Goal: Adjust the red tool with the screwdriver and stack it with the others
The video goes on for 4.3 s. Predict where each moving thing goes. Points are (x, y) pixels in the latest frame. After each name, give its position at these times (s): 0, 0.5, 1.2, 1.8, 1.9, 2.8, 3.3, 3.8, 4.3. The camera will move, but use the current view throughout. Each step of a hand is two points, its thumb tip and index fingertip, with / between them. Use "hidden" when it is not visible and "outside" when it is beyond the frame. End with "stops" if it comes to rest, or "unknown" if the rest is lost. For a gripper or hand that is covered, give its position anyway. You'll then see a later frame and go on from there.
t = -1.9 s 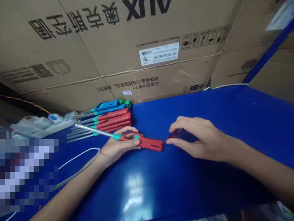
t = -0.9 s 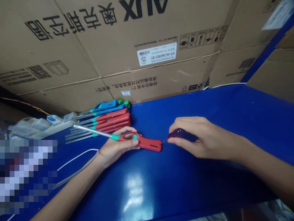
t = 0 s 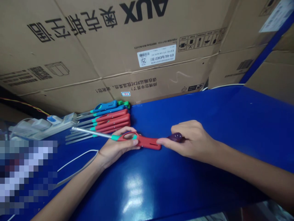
red long-nozzle lighter: (139, 141) (139, 141) (136, 144) (136, 142) (135, 139) (132, 134) (130, 136) (112, 132) (95, 119)
small purple-handled screwdriver: (174, 138) (174, 133) (180, 112) (175, 125) (178, 127) (169, 133) (172, 125) (177, 114) (178, 113)
left hand: (139, 142)/(134, 133) (139, 142)/(135, 133) (130, 143)/(133, 126) (130, 145)/(132, 131) (129, 141)/(130, 129) (127, 136)/(127, 126) (126, 133)/(123, 126) (96, 123)/(98, 121) (73, 119)/(75, 118)
right hand: (160, 140)/(183, 142) (161, 137)/(178, 138) (177, 114)/(179, 113) (178, 130)/(175, 127) (179, 132)/(176, 131) (170, 135)/(168, 136) (172, 125)/(172, 127) (181, 117)/(179, 117) (183, 117)/(182, 117)

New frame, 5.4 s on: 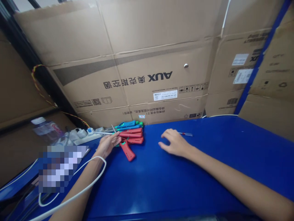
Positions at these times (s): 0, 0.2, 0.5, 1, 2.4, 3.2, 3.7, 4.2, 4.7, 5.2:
red long-nozzle lighter: (126, 149) (125, 149) (127, 143) (128, 143) (129, 142) stops
left hand: (119, 134)/(119, 135) (118, 135)/(118, 135) (118, 134)/(117, 135) (116, 135)/(116, 137) (125, 143)/(122, 137) (126, 142)/(123, 140) (129, 142)/(124, 141) (125, 143)/(122, 143) (126, 142)/(122, 142) (128, 141)/(123, 141)
right hand: (161, 143)/(163, 139) (125, 166)/(131, 151) (130, 149)/(132, 144) (134, 141)/(138, 132) (140, 139)/(141, 130) (140, 140)/(142, 137) (140, 140)/(144, 139) (140, 140)/(143, 139) (138, 137)/(140, 134) (139, 137)/(140, 129)

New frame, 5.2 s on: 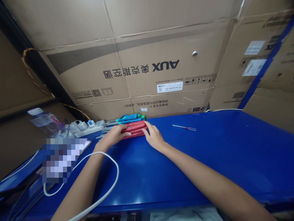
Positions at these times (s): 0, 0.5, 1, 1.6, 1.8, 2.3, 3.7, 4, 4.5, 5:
left hand: (131, 133)/(126, 133) (128, 136)/(127, 129) (129, 135)/(126, 132) (130, 134)/(128, 129) stops

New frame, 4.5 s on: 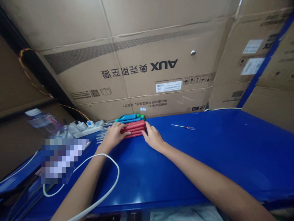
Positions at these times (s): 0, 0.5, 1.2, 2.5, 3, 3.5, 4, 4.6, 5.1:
red long-nozzle lighter: (131, 126) (132, 126) (132, 126) (138, 132) stops
left hand: (129, 133)/(126, 127) (130, 133)/(126, 128) (130, 132)/(127, 127) (134, 143)/(133, 129) (135, 143)/(134, 130) stops
right hand: (143, 132)/(146, 122) (142, 134)/(144, 123) (145, 133)/(146, 124) (149, 141)/(150, 131) (150, 142)/(151, 132) stops

